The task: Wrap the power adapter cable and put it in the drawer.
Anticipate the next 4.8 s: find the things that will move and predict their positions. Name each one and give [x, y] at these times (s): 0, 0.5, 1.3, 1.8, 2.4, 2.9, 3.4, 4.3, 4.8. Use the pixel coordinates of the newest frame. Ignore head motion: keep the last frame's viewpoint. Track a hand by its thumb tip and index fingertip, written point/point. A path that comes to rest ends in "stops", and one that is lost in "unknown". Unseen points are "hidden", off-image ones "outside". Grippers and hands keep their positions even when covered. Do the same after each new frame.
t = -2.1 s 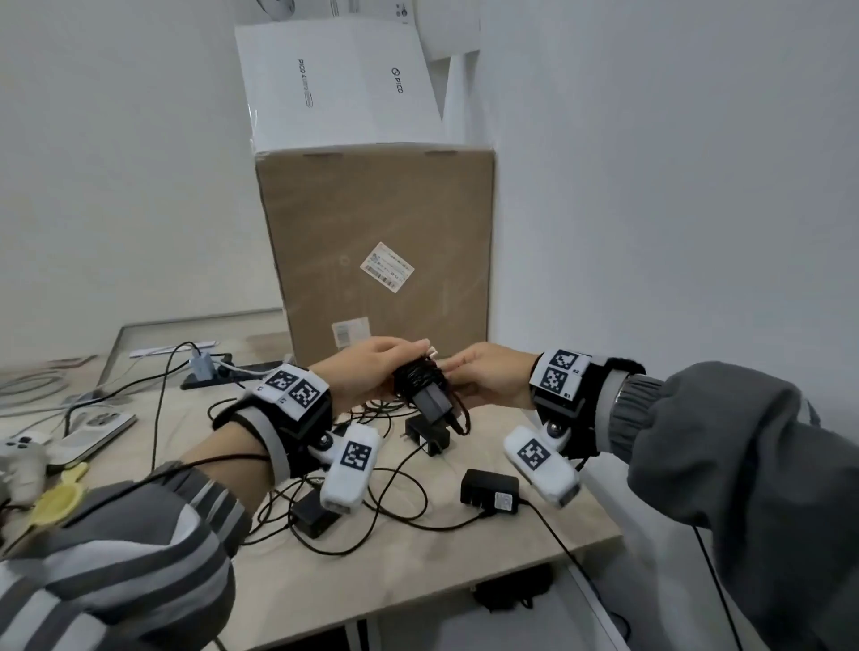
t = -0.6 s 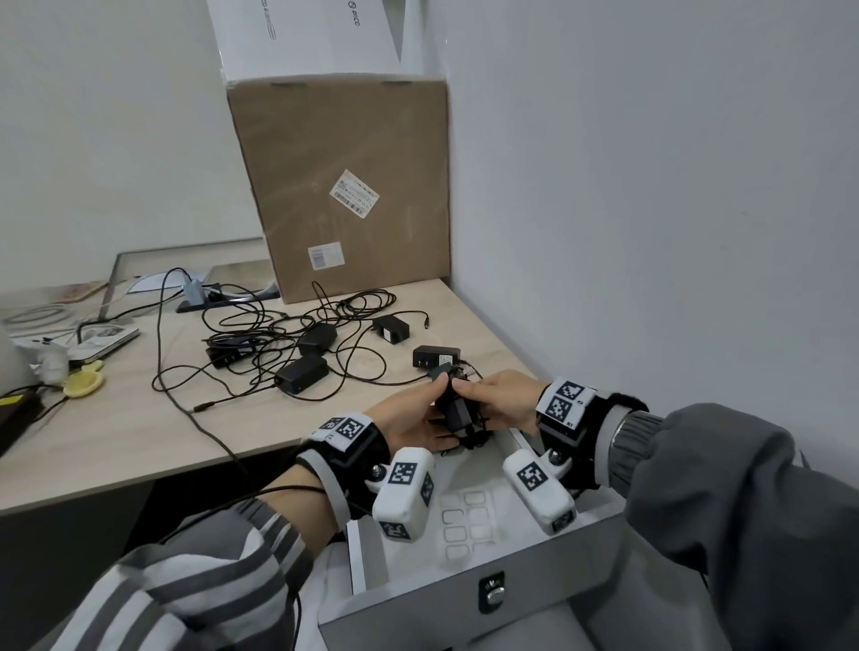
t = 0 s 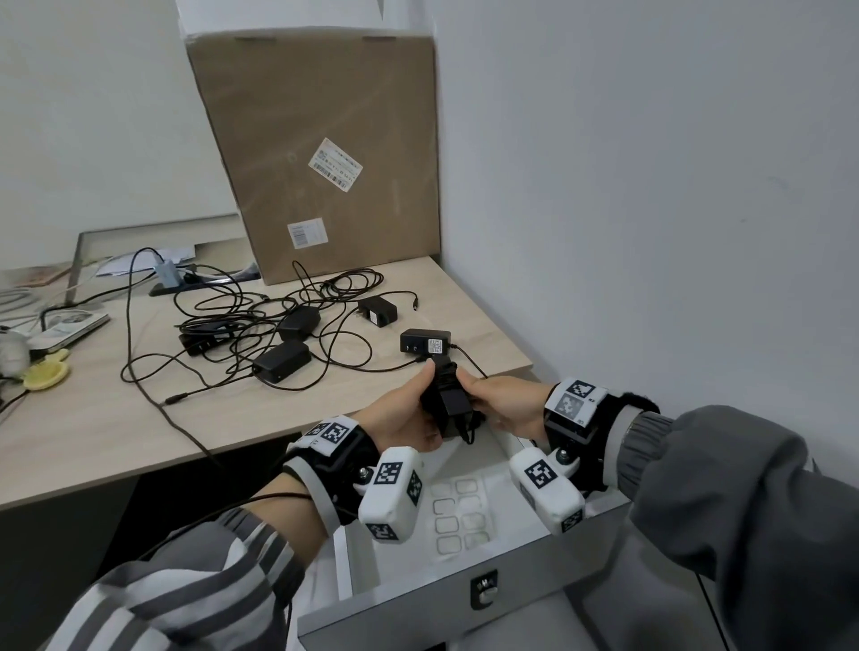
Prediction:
black power adapter with bundled cable: [448, 400] [454, 411] [474, 415] [477, 412] [466, 424] [479, 453] stops
left hand: [430, 360]/[461, 394] [446, 377]/[475, 397] [466, 390]/[484, 409] [462, 386]/[471, 417] [467, 405]/[474, 425] [479, 429]/[464, 457] [484, 423]/[464, 449] [454, 420]/[459, 425] [415, 380]/[422, 381]
right hand: [460, 370]/[445, 404] [469, 382]/[460, 409] [468, 412]/[472, 424] [469, 413]/[473, 409] [483, 439]/[475, 405] [503, 357]/[495, 350] [496, 356]/[485, 351] [477, 357]/[471, 352] [428, 359]/[441, 328]

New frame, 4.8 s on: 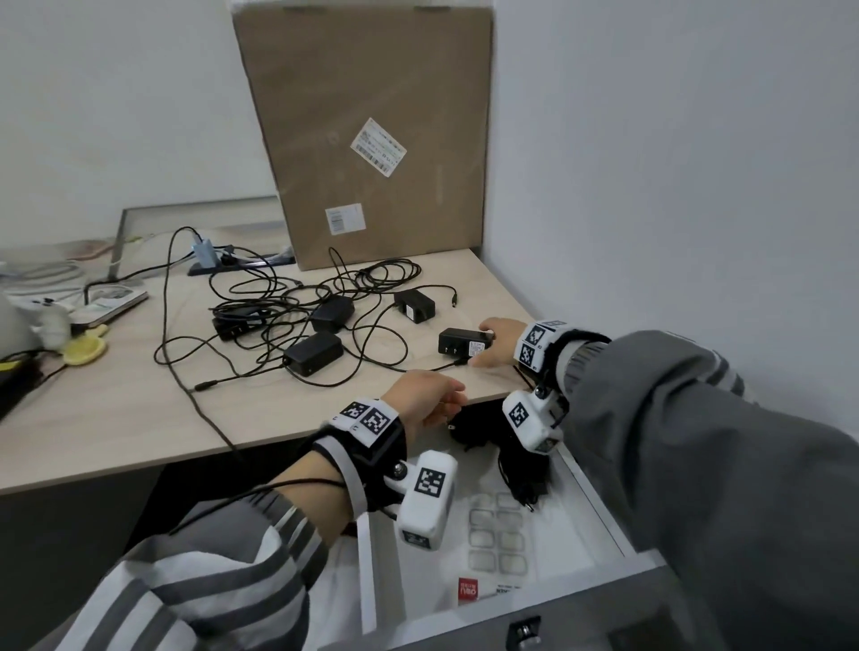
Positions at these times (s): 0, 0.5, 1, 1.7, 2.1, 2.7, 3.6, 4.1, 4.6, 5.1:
black power adapter with white label: [463, 344] [463, 330] [402, 210] [460, 206] [464, 221] [467, 236] [406, 194] [463, 341] [425, 294] [432, 292]
left hand: [455, 387]/[462, 389] [451, 304]/[466, 324] [400, 199]/[394, 205] [455, 214]/[457, 215] [462, 224]/[448, 226] [446, 226]/[460, 238] [385, 159]/[418, 218] [487, 338]/[465, 336] [406, 290]/[414, 289] [393, 280]/[408, 290]
right hand: [468, 363]/[483, 329] [464, 347]/[466, 317] [620, 192]/[598, 220] [596, 183]/[560, 209] [518, 243]/[515, 288] [494, 276]/[490, 286] [505, 313]/[496, 342] [463, 310]/[471, 333] [443, 320]/[425, 332] [435, 353]/[430, 364]

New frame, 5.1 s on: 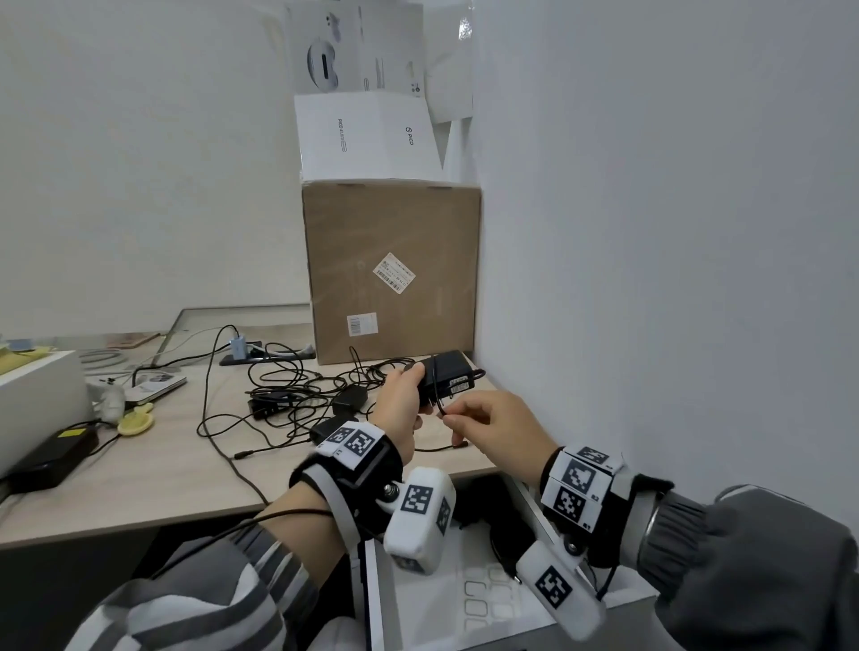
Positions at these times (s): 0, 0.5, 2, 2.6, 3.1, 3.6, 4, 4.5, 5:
black power adapter with white label: [444, 376] [464, 399] [439, 366] [460, 389] [462, 458] [493, 436] [512, 470] [507, 439] [481, 349]
left hand: [417, 368]/[427, 375] [443, 380]/[450, 390] [417, 357]/[419, 361] [440, 375]/[453, 385] [460, 429]/[464, 436] [481, 410]/[486, 410] [503, 445]/[508, 447] [500, 423]/[499, 418] [467, 347]/[468, 351]
right hand: [446, 416]/[443, 423] [459, 424]/[471, 432] [450, 401]/[445, 404] [444, 422]/[451, 433] [477, 445]/[479, 449] [525, 459]/[530, 468] [536, 465]/[531, 470] [509, 405]/[519, 417] [488, 369]/[482, 377]

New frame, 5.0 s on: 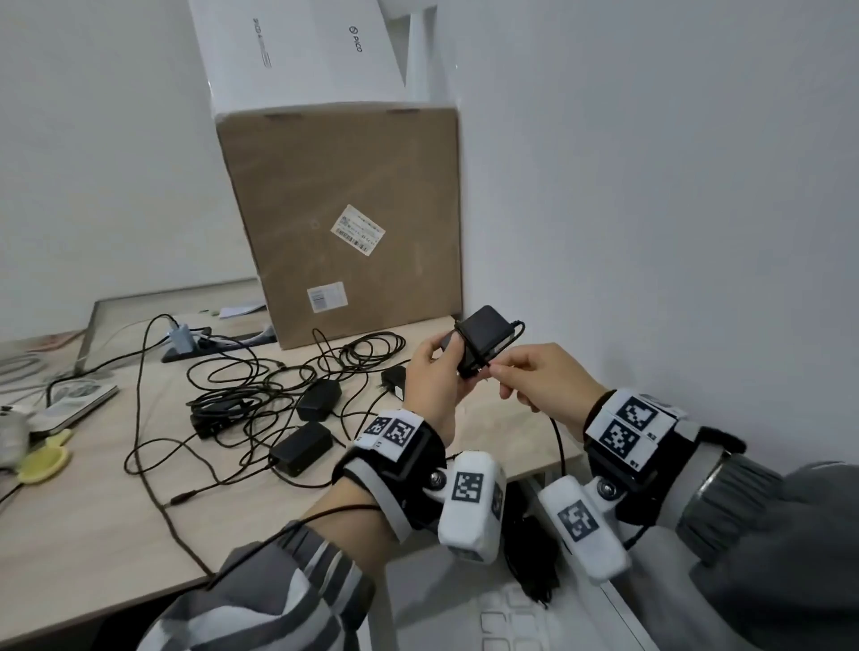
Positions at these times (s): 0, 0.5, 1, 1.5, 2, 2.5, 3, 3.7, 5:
black power adapter with white label: [479, 337] [407, 331] [479, 425] [430, 449] [447, 443] [454, 519] [470, 473] [478, 459] [489, 567]
left hand: [459, 335]/[461, 337] [377, 332]/[400, 335] [457, 398]/[466, 415] [418, 416]/[414, 411] [421, 414]/[441, 426] [448, 463]/[462, 476] [407, 422]/[429, 448] [449, 412]/[500, 458] [488, 540]/[483, 565]
right hand: [492, 365]/[483, 376] [498, 391]/[487, 443] [496, 433]/[534, 475] [466, 437]/[446, 457] [446, 480]/[489, 503] [477, 477]/[456, 499] [483, 451]/[465, 475] [478, 458]/[446, 479] [557, 602]/[563, 604]

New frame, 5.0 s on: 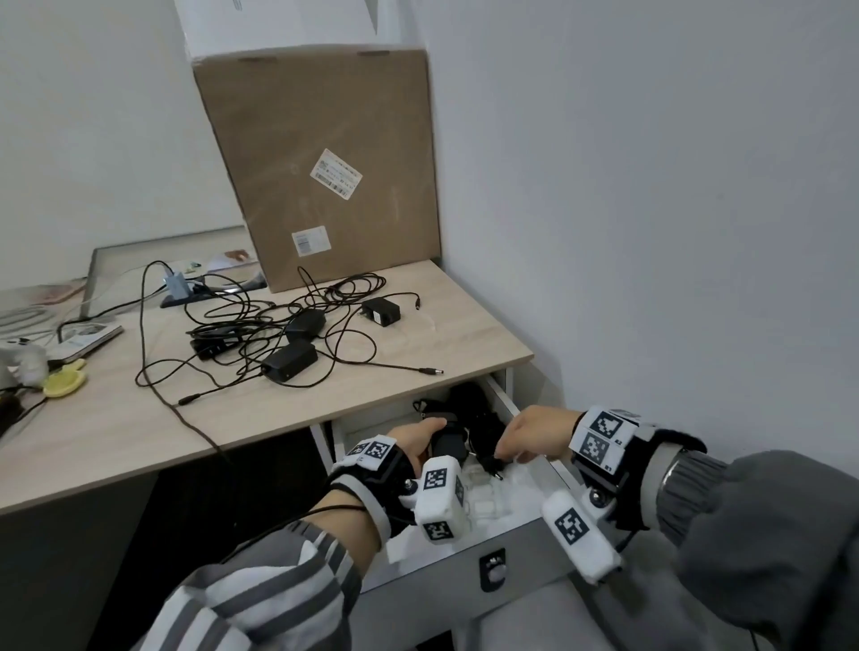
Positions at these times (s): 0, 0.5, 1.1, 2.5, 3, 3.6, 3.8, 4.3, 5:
plain black power adapter: [289, 360] [289, 360] [289, 360] [296, 355] [243, 206] [199, 147] [178, 133] [221, 156] [191, 170]
left hand: [450, 421]/[446, 444] [449, 424]/[442, 440] [433, 418]/[428, 435] [298, 368]/[281, 352] [247, 207]/[252, 217] [217, 155]/[204, 154] [203, 136]/[173, 134] [236, 150]/[227, 163] [194, 154]/[193, 171]
right hand: [497, 450]/[505, 457] [498, 499]/[513, 509] [492, 491]/[508, 506] [352, 324]/[355, 331] [296, 249]/[303, 241] [284, 192]/[291, 212] [302, 157]/[315, 175] [271, 63]/[273, 83] [359, 301]/[372, 308]

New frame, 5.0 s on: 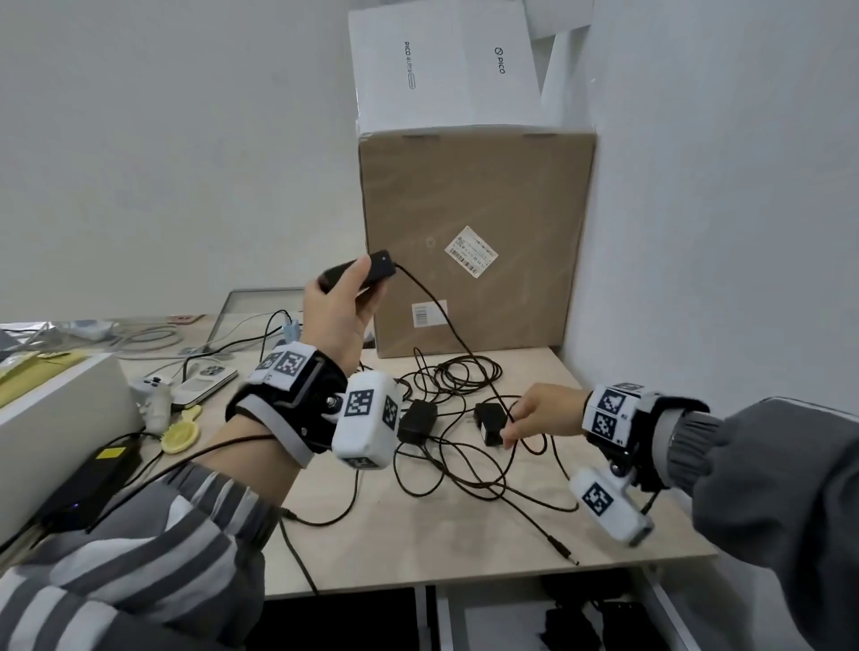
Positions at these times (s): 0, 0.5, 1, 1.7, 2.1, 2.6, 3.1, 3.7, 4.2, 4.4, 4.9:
plain black power adapter: [356, 274] [409, 292] [452, 303] [555, 359] [569, 430] [582, 527] [632, 597] [656, 530] outside outside outside
left hand: [364, 262]/[354, 269] [413, 285]/[407, 290] [454, 287]/[446, 299] [540, 358]/[543, 355] [564, 436]/[576, 397] [574, 530]/[595, 490] [637, 584]/[646, 560] [596, 491]/[620, 496] [651, 634]/[645, 619] [643, 619]/[639, 603] [631, 615]/[619, 606]
right hand: [502, 438]/[515, 449] [576, 99]/[561, 116] [564, 280]/[569, 293] [603, 349]/[597, 362] [606, 390]/[604, 407] [603, 478]/[609, 513] [647, 558]/[617, 534] [656, 599]/[642, 623] [678, 623]/[718, 623] [660, 584]/[675, 585] [631, 581]/[641, 584]

